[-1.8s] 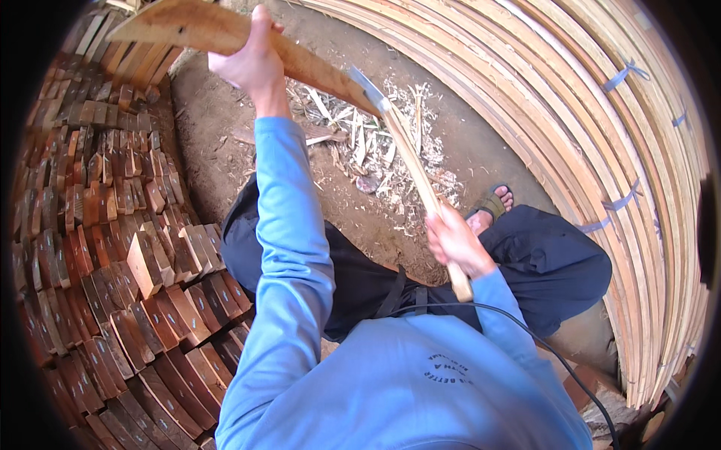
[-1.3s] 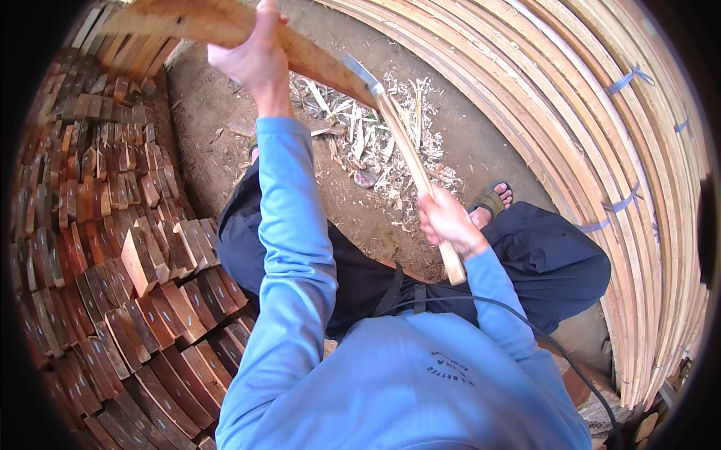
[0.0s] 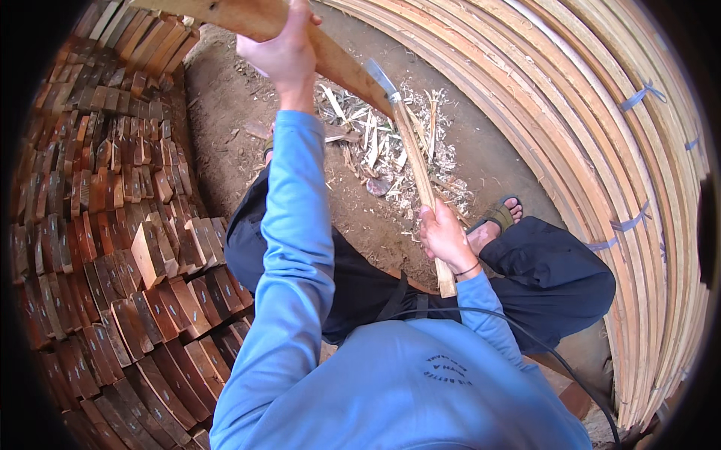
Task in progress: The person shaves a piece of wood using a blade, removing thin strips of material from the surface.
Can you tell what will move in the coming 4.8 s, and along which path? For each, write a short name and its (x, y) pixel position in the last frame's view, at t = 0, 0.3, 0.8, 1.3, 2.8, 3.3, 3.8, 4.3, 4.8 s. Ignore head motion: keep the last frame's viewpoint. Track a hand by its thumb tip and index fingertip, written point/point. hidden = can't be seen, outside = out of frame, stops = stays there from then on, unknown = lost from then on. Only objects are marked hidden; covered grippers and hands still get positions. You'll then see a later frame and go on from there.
curved wooden plank: (286, 30) (267, 42) (286, 34) (284, 31) (277, 37) (282, 30) (256, 47) (245, 53) (276, 31)
long wooden-handled knife: (419, 172) (416, 177) (422, 182) (423, 184) (424, 204) (418, 188) (418, 189) (424, 199) (421, 183)
left hand: outside/(282, 5) (277, 11)/(268, 15) outside/(282, 5) outside/(278, 3) outside/(264, 2) outside/(269, 2) (258, 15)/(244, 19) (250, 14)/(239, 20) outside/(262, 5)
right hand: (421, 207)/(420, 214) (419, 214)/(419, 220) (423, 217)/(423, 223) (423, 221)/(422, 228) (425, 244)/(421, 249) (421, 229)/(419, 235) (422, 234)/(422, 241) (428, 241)/(426, 247) (424, 225)/(420, 226)

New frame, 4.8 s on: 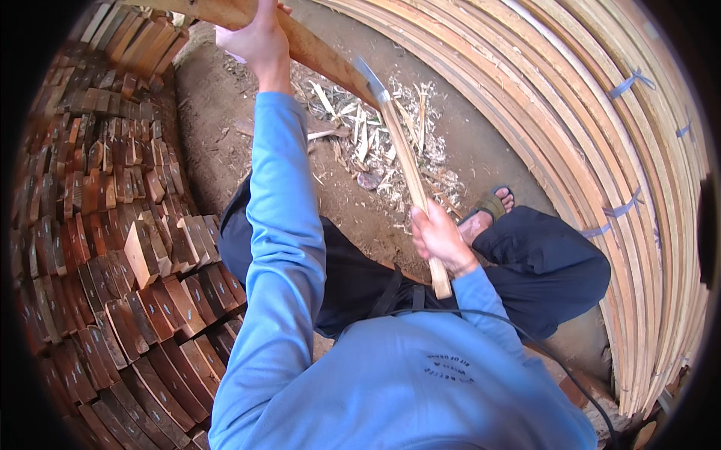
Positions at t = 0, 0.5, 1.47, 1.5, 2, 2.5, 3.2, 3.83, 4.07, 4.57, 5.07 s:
curved wooden plank: (265, 25) (257, 28) (255, 35) (250, 38) (249, 45) (258, 28) (243, 46) (235, 54) (238, 55) (237, 52) (290, 50)
long wooden-handled knife: (411, 172) (405, 168) (402, 166) (402, 172) (405, 178) (406, 176) (402, 184) (402, 186) (399, 184) (413, 192) (409, 164)
left hand: outside outside/(246, 3) (252, 1)/(240, 8) (248, 5)/(237, 12) (248, 7)/(235, 15) outside (243, 11)/(233, 18) (233, 19)/(222, 27) (229, 22)/(217, 29) (239, 18)/(223, 23) outside/(242, 1)
right hand: (416, 213)/(411, 215) (407, 213)/(407, 219) (406, 202)/(406, 215) (408, 210)/(407, 222) (409, 215)/(410, 229) (408, 211)/(410, 224) (407, 220)/(407, 235) (405, 218)/(404, 229) (405, 219)/(401, 230) (418, 238)/(418, 248) (417, 205)/(420, 219)

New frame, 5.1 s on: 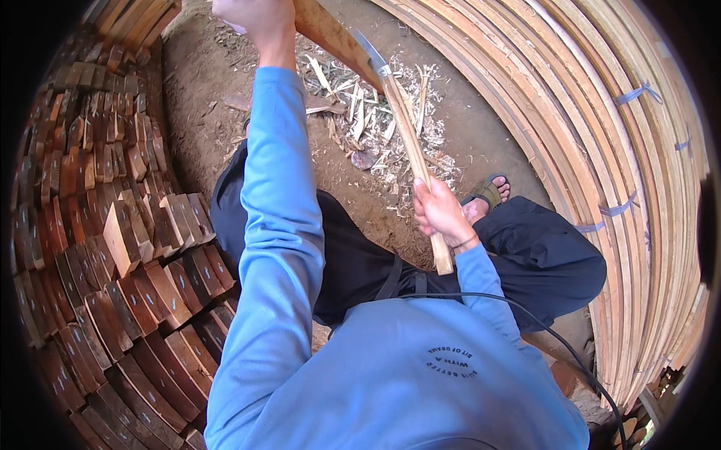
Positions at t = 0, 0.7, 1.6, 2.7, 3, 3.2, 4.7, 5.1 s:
curved wooden plank: (300, 16) (266, 19) (246, 17) (266, 9) (246, 15) outside (253, 13) (248, 13)
long wooden-handled knife: (413, 147) (403, 153) (403, 161) (416, 168) (410, 175) (407, 149) (408, 165) (400, 150)
right hand: (420, 190)/(422, 205) (407, 189)/(407, 200) (405, 196)/(403, 210) (420, 209)/(422, 223) (416, 225)/(418, 236) (405, 186)/(406, 197) (409, 204)/(414, 216) (399, 192)/(401, 201)

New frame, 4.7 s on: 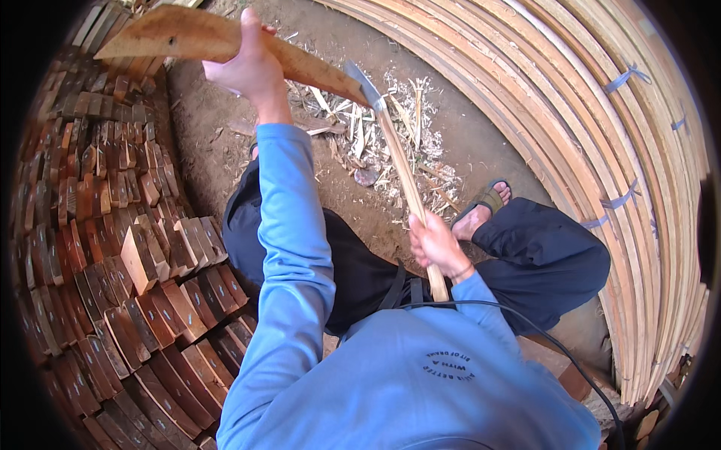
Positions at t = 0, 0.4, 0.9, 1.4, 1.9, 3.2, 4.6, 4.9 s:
curved wooden plank: (246, 45) (242, 45) (230, 62) (243, 48) (243, 41) (237, 47) (235, 43) (240, 41)
long wooden-handled knife: (406, 177) (397, 163) (405, 186) (406, 168) (404, 168) (399, 163) (402, 180) (404, 178)
left hand: (249, 13)/(239, 21) (244, 13)/(233, 21) (227, 27)/(212, 37) (246, 15)/(235, 22) (233, 7)/(227, 14) (233, 14)/(227, 20) (236, 7)/(221, 15) (242, 3)/(230, 11)
right hand: (408, 214)/(413, 225) (399, 203)/(401, 212) (410, 234)/(406, 236) (409, 201)/(411, 213) (409, 200)/(411, 215) (405, 202)/(407, 217) (408, 220)/(408, 230) (406, 211)/(409, 222)

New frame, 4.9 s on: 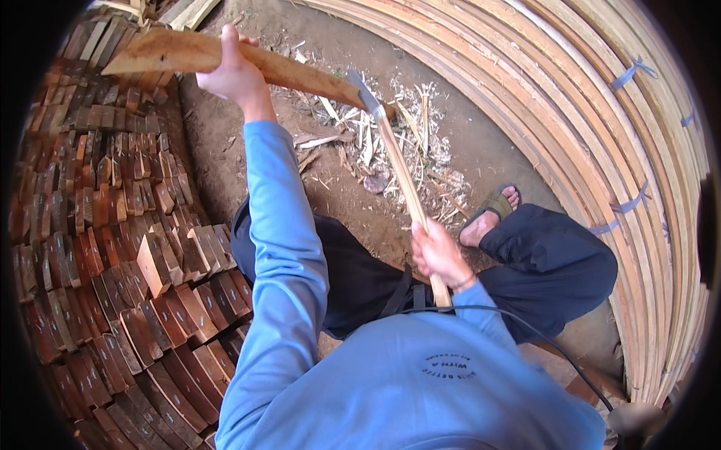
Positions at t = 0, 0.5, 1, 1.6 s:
long wooden-handled knife: (407, 186) (403, 168) (408, 193) (403, 177)
left hand: (234, 25)/(225, 32) (242, 19)/(232, 25) (221, 39)/(216, 47) (221, 30)/(220, 35)
right hand: (410, 218)/(412, 229) (405, 199)/(403, 207) (414, 232)/(414, 239) (409, 206)/(409, 219)

